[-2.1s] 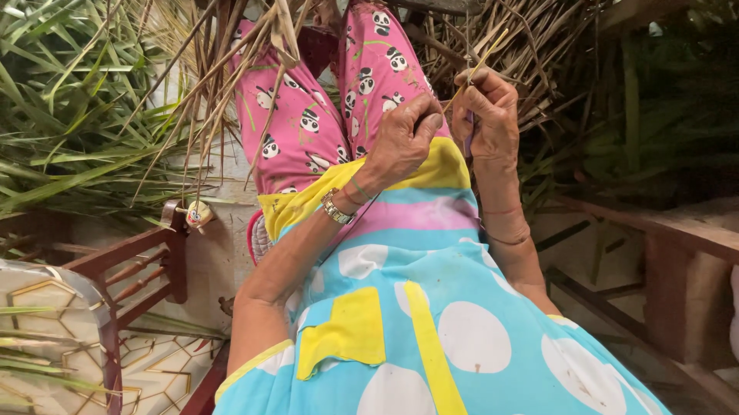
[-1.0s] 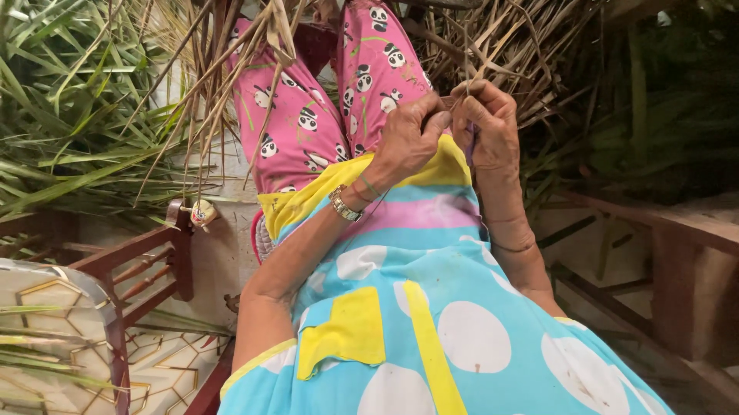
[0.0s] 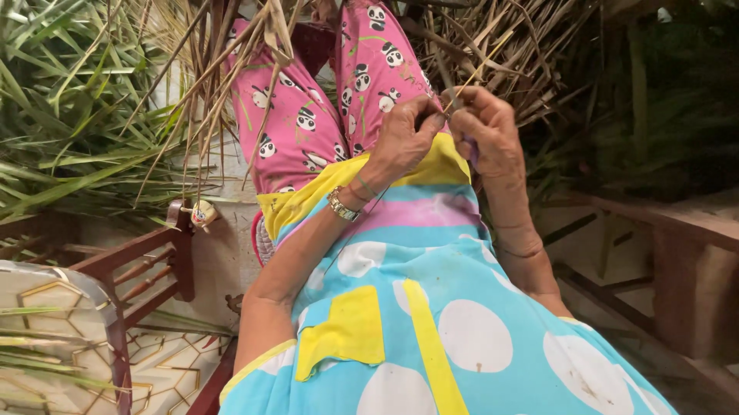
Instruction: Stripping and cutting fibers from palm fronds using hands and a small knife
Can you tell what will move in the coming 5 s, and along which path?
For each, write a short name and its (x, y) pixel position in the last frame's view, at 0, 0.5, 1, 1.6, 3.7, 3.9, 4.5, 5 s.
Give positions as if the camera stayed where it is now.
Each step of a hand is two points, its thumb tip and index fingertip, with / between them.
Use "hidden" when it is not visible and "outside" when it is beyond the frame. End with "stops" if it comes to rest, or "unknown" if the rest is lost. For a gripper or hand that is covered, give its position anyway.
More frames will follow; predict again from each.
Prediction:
small knife with purple handle: (460, 115) (485, 119) (489, 124) (481, 123) hidden hidden hidden outside
thin palm midrib: (442, 111) (447, 123) (431, 119) (444, 124) (138, 206) (207, 190) (244, 138) hidden
left hand: (442, 117)/(441, 123) (441, 131)/(436, 142) (429, 118)/(432, 132) (437, 134)/(429, 145) (157, 210)/(150, 206) (220, 197)/(208, 193) (256, 143)/(254, 143) (269, 178)/(276, 172)
right hand: (452, 116)/(446, 98) (491, 80)/(479, 76) (476, 93)/(470, 82) (479, 81)/(469, 81) unknown

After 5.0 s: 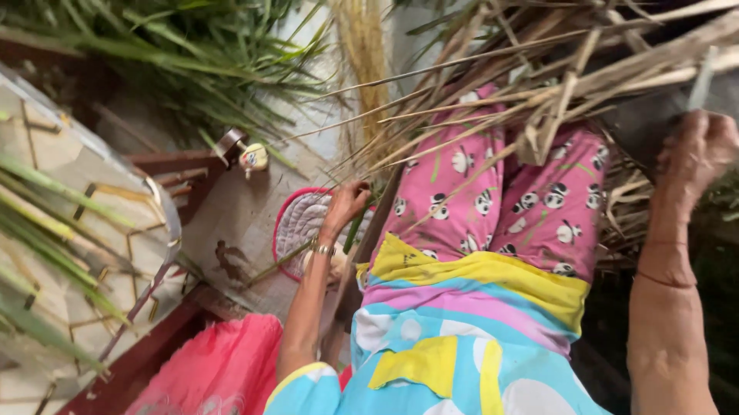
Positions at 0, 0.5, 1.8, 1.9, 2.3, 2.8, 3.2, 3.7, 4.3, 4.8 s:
small knife with purple handle: (696, 104) (725, 162) (733, 166) outside outside outside outside outside outside outside
dried palm leaflet: hidden hidden (702, 200) (728, 213) outside outside outside outside outside outside
long curved dried palm leaf: hidden hidden hidden hidden hidden hidden (646, 30) (635, 2) outside outside
left hand: (367, 193)/(371, 187) (460, 189)/(453, 188) (557, 226)/(559, 212) (583, 261)/(586, 241) (628, 295)/(632, 279) (633, 198)/(630, 193) outside outside/(731, 40) outside (619, 238)/(607, 239)
right hand: (700, 115)/(688, 124) (707, 155)/(713, 157) (692, 156)/outside (705, 141)/outside outside outside outside outside outside outside

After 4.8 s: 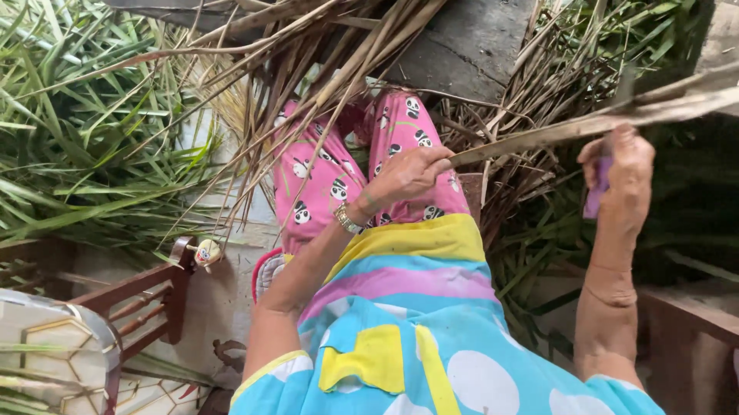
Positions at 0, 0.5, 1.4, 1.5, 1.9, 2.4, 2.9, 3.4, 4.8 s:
small knife with purple handle: (608, 150) (506, 211) (495, 203) (492, 202) (487, 167) (507, 129) (526, 106) (583, 113) (524, 160)
dried palm leaflet: (606, 121) (549, 84) (537, 93) (535, 91) (553, 106) (512, 113) (484, 134) (491, 159) (532, 128)
left hand: (452, 162)/(455, 168) (437, 167)/(440, 172) (433, 180)/(434, 175) (432, 180)/(433, 173) (450, 188)/(446, 183) (416, 204)/(419, 198) (405, 215)/(403, 221) (393, 220)/(388, 222) (496, 164)/(496, 162)
right hand: (623, 123)/(589, 147) (493, 212)/(500, 195) (478, 205)/(487, 191) (477, 202)/(486, 189) (475, 171)/(482, 158) (497, 128)/(507, 126) (521, 97)/(532, 107) (583, 104)/(585, 110) (508, 154)/(508, 165)

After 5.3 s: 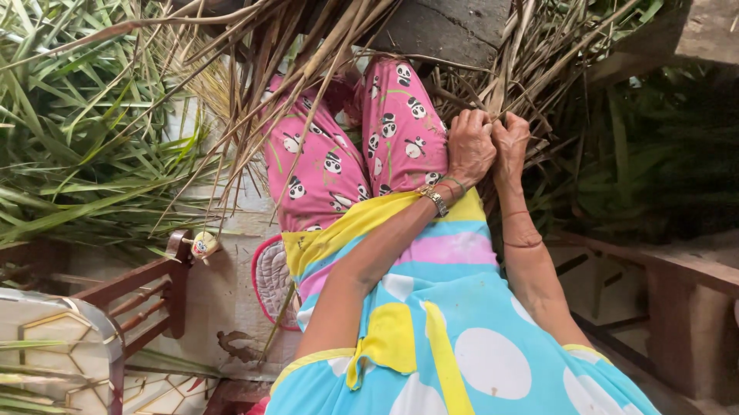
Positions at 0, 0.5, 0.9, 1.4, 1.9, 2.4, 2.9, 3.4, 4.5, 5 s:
small knife with purple handle: (505, 124) (519, 162) (522, 164) (470, 161) (468, 160) (476, 148) (470, 149) (469, 149) (441, 163) (442, 163)
dried palm leaflet: (500, 92) (529, 129) (485, 140) (465, 141) (462, 141) (467, 132) (460, 140) (447, 155) stops
left hand: (493, 123)/(489, 121) (496, 117)/(498, 118) (488, 130)/(490, 127) (464, 141)/(465, 140) (457, 140)/(462, 139) (456, 146)/(457, 147) (437, 163)/(439, 163) (401, 203)/(402, 202) (428, 169)/(432, 161) (431, 168)/(432, 164)
right hand: (496, 118)/(495, 127) (517, 145)/(514, 153) (520, 147)/(515, 140) (466, 153)/(464, 135) (463, 147)/(460, 132) (470, 128)/(466, 120) (466, 132)/(461, 126) (467, 130)/(460, 127) (438, 169)/(439, 161) (441, 166)/(442, 160)

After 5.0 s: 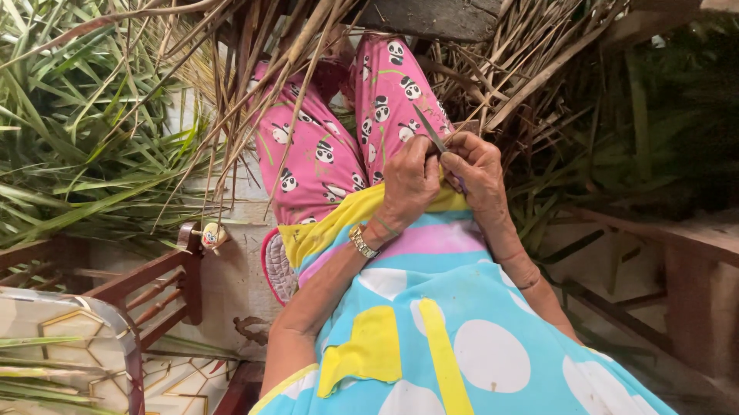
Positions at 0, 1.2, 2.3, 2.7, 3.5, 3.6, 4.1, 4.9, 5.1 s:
small knife with purple handle: (443, 151) (451, 137) (438, 132) (433, 138) (449, 133) (452, 134) (457, 132) (456, 130) (448, 132)
dried palm leaflet: (445, 148) (434, 135) (434, 132) (430, 137) (426, 144) (425, 151) (416, 172) (409, 174) (432, 139)
left hand: (432, 157)/(433, 154) (409, 170)/(409, 172) (427, 147)/(425, 151) (420, 153)/(425, 157) (410, 177)/(415, 179) (409, 177)/(413, 179) (401, 196)/(405, 196) (410, 176)/(415, 176) (437, 144)/(440, 143)
right hand: (442, 155)/(443, 149) (444, 128)/(444, 123) (434, 132)/(434, 129) (428, 139)/(428, 136) (442, 126)/(438, 124) (443, 126)/(438, 124) (450, 119)/(446, 116) (454, 115)/(449, 111) (441, 131)/(438, 125)

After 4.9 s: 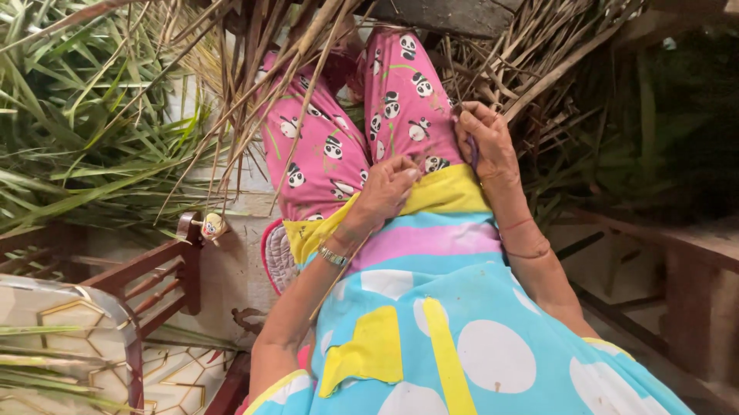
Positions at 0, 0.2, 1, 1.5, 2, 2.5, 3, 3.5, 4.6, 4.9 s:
small knife with purple handle: (464, 127) (457, 129) (464, 132) (464, 131) (465, 132) (465, 131) (463, 132) (487, 122) (454, 124) (461, 128)
dried palm leaflet: (416, 171) (440, 135) (424, 168) (399, 203) (390, 219) (389, 226) (385, 228) (372, 217) (442, 130) (437, 139)
left hand: (417, 173)/(421, 173) (445, 141)/(448, 140) (424, 174)/(429, 174) (392, 214)/(397, 216) (387, 225)/(391, 229) (384, 233)/(388, 237) (381, 236)/(386, 240) (369, 225)/(376, 230) (444, 131)/(449, 131) (436, 145)/(440, 147)
right hand: (463, 111)/(459, 107) (449, 128)/(447, 121) (456, 120)/(452, 120) (459, 116)/(453, 118) (455, 120)/(450, 118) (453, 121)/(450, 120) (451, 122)/(449, 119) (483, 101)/(477, 100) (449, 128)/(448, 121) (455, 124)/(451, 120)

